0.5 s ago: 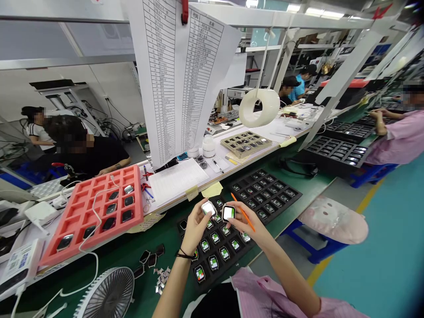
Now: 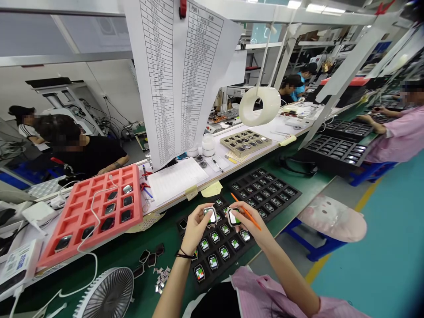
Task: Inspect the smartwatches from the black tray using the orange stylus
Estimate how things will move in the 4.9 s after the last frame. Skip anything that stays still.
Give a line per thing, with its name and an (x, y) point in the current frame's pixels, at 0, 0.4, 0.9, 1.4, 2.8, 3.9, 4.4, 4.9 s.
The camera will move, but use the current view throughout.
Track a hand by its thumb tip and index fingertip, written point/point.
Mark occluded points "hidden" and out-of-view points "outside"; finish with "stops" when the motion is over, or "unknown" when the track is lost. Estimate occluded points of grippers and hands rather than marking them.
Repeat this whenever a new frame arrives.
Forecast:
white-cased smartwatch: (210, 215) (209, 212) (210, 217) (211, 214) (211, 215) (222, 235) (219, 237) (220, 238)
white-cased smartwatch: (234, 216) (231, 214) (236, 216) (230, 215) (233, 216) (228, 232) stops
orange stylus: (246, 212) (244, 212) (247, 211) (243, 212) (245, 212) hidden hidden (241, 231)
left hand: (213, 210)/(214, 206) (216, 214)/(213, 204) (209, 207)/(214, 208) (213, 209)/(214, 204) (206, 206)/(214, 204) (234, 242)/(227, 222) (236, 249)/(228, 223) (231, 244)/(225, 223)
right hand: (231, 211)/(230, 209) (228, 220)/(228, 208) (234, 208)/(232, 210) (227, 221)/(227, 208) (234, 211)/(229, 208) unknown

